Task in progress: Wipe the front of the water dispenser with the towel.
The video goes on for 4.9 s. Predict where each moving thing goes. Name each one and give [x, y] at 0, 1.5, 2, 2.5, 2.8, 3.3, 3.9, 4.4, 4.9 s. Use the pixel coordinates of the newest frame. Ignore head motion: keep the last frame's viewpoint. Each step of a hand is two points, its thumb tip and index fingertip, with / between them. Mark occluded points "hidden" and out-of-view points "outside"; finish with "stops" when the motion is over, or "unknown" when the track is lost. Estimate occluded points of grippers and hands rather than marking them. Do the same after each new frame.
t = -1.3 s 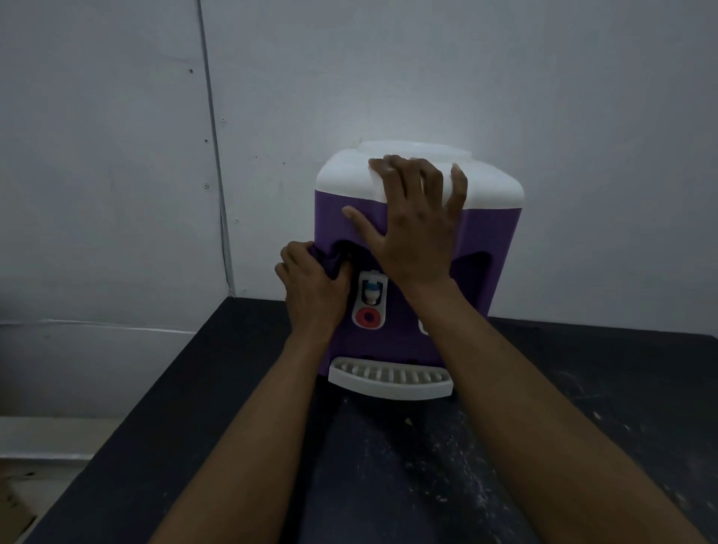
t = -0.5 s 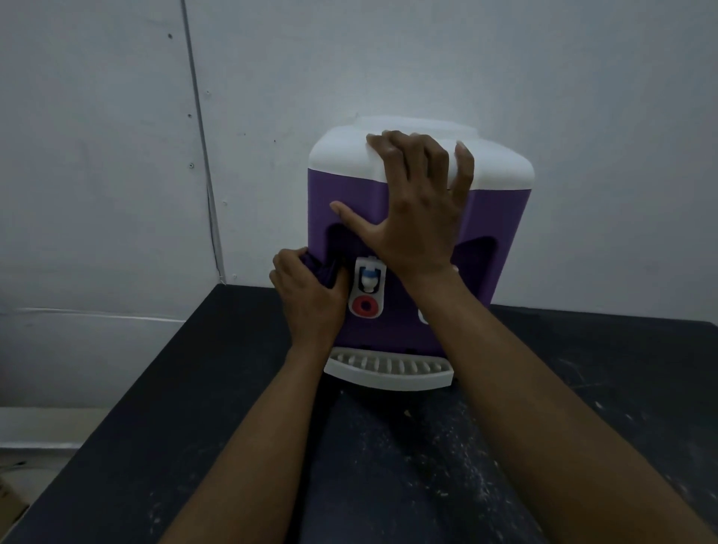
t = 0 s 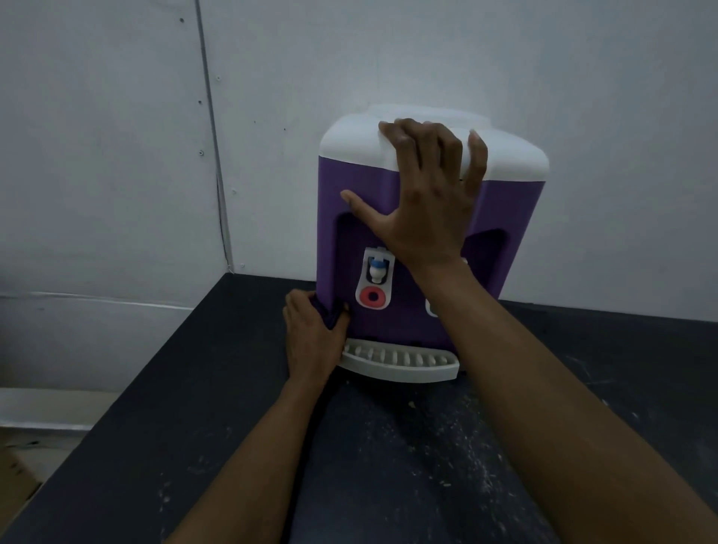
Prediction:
dark purple towel: [323, 310] [326, 294] [325, 228] [345, 246] [350, 258] [389, 248] [372, 241] [383, 251] [375, 260]
left hand: [347, 306]/[321, 300] [351, 291]/[322, 281] [352, 223]/[316, 217] [368, 267]/[323, 223] [361, 235]/[335, 219] [366, 217]/[381, 224] [349, 222]/[355, 231] [363, 229]/[370, 229] [386, 236]/[355, 222]
right hand: [351, 184]/[400, 127] [352, 186]/[399, 130] [373, 183]/[397, 127] [378, 202]/[396, 130] [411, 196]/[470, 125] [412, 210]/[471, 137] [426, 205]/[470, 143] [411, 203]/[470, 140] [418, 210]/[472, 142]

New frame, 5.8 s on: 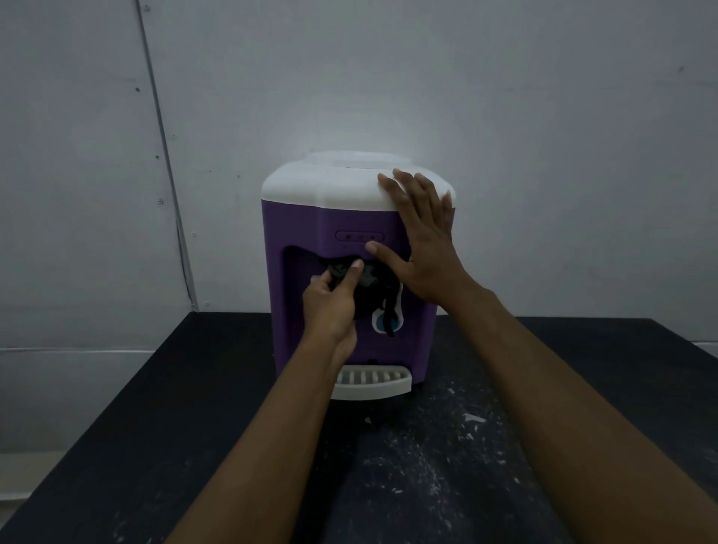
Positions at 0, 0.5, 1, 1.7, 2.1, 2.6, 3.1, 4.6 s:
dark purple towel: [369, 289] [373, 285] [395, 284] [408, 292] [402, 289] [430, 288] [427, 280] [358, 296]
left hand: [359, 263]/[358, 259] [359, 253]/[359, 256] [383, 254]/[384, 261] [396, 260]/[396, 265] [391, 256]/[386, 264] [421, 262]/[417, 264] [419, 292]/[412, 287] [350, 293]/[361, 277]
right hand: [370, 240]/[390, 179] [392, 227]/[401, 175] [382, 231]/[399, 166] [384, 232]/[394, 177] [402, 227]/[417, 178] [406, 225]/[418, 180] stops

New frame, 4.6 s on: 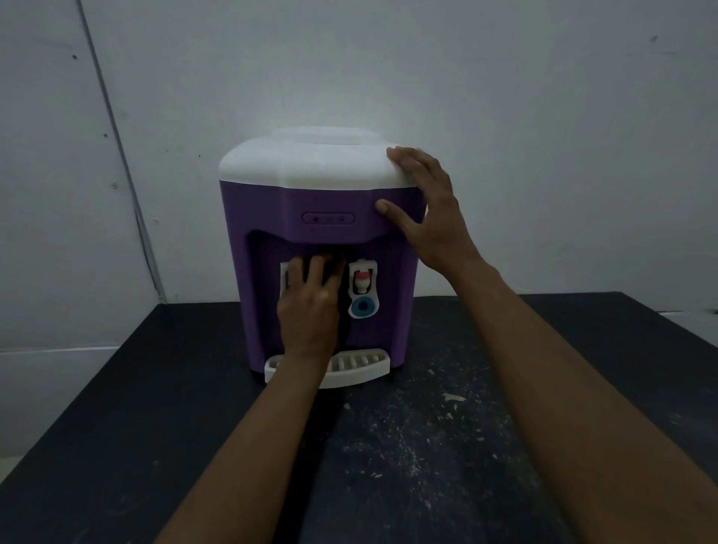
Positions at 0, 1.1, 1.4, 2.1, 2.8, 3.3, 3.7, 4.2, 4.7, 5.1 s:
dark purple towel: [332, 280] [314, 312] [306, 312] [301, 334] [323, 349] [321, 304] [304, 270] [324, 258] [327, 261] [345, 322]
left hand: [323, 277]/[335, 260] [337, 311]/[322, 249] [331, 313]/[341, 261] [330, 325]/[342, 284] [319, 331]/[328, 303] [257, 282]/[244, 260] [258, 287]/[237, 252] [259, 288]/[240, 255] [258, 289]/[237, 254] [259, 291]/[234, 255]
right hand: [379, 204]/[394, 157] [380, 204]/[395, 158] [379, 203]/[395, 157] [382, 203]/[397, 157] [340, 318]/[350, 293] [337, 301]/[347, 277] [282, 266]/[317, 245] [310, 260]/[314, 259] [311, 279]/[321, 254] [343, 351]/[339, 324]

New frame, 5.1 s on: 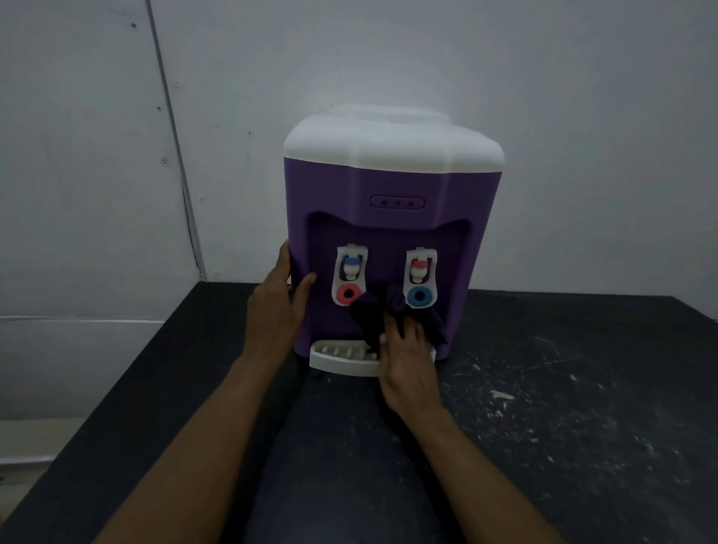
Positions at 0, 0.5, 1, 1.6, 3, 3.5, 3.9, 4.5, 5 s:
dark purple towel: [393, 311] [396, 307] [377, 312] [355, 314] [391, 309] [388, 300] [397, 322] [365, 326] [392, 329]
right hand: [390, 340]/[386, 312] [380, 336]/[384, 328] [357, 332]/[371, 346] [326, 338]/[352, 342] [349, 339]/[375, 306] [349, 332]/[378, 306] [362, 356]/[376, 333] [348, 363]/[369, 335] [370, 368]/[399, 362]

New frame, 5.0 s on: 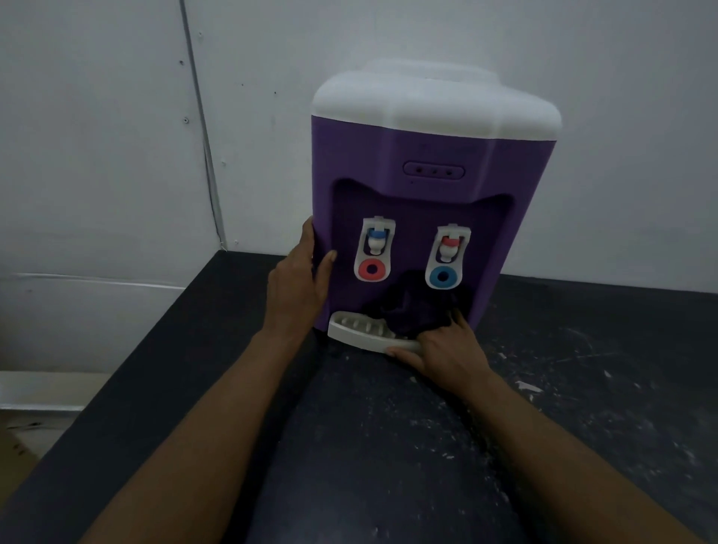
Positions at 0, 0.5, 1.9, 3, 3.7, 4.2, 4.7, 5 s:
dark purple towel: [415, 311] [373, 310] [410, 312] [459, 314] [388, 302] [405, 308] [411, 324] [383, 358]
left hand: [331, 252]/[307, 214] [331, 253]/[307, 215] [404, 349]/[310, 271] [411, 343]/[310, 278] [391, 342]/[310, 278] [395, 342]/[309, 275] [362, 274]/[378, 262] [374, 267]/[413, 248]
right hand: [391, 349]/[420, 344] [369, 343]/[376, 315] [399, 328]/[400, 337] [444, 327]/[441, 346] [378, 327]/[379, 321] [402, 301]/[418, 331] [414, 276]/[439, 307] [395, 282]/[430, 305]

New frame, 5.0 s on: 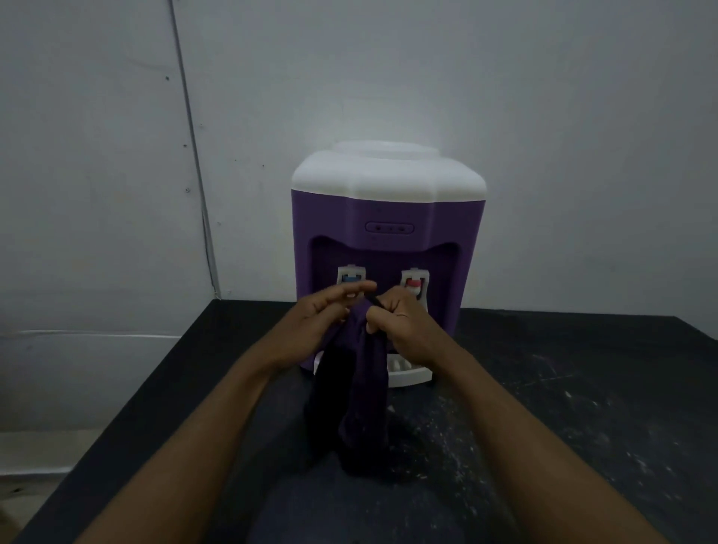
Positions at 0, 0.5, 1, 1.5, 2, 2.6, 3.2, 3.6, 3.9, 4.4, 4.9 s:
dark purple towel: [353, 384] [357, 365] [361, 336] [360, 346] [359, 351] [351, 352] [347, 352] [350, 353] [348, 355] [348, 356] [350, 363]
left hand: [345, 306]/[375, 289] [325, 285]/[325, 277] [364, 268]/[327, 244] [349, 266]/[349, 260] [362, 277]/[360, 261] [352, 276]/[357, 265] [353, 295]/[358, 267] [350, 285]/[355, 261] [339, 286]/[335, 268] [339, 289]/[334, 271] [343, 307]/[334, 281]
right hand: [360, 318]/[387, 334] [373, 296]/[388, 292] [384, 239]/[411, 207] [370, 232]/[412, 175] [368, 232]/[414, 174] [367, 231]/[414, 175] [361, 244]/[414, 173] [374, 233]/[414, 175] stops

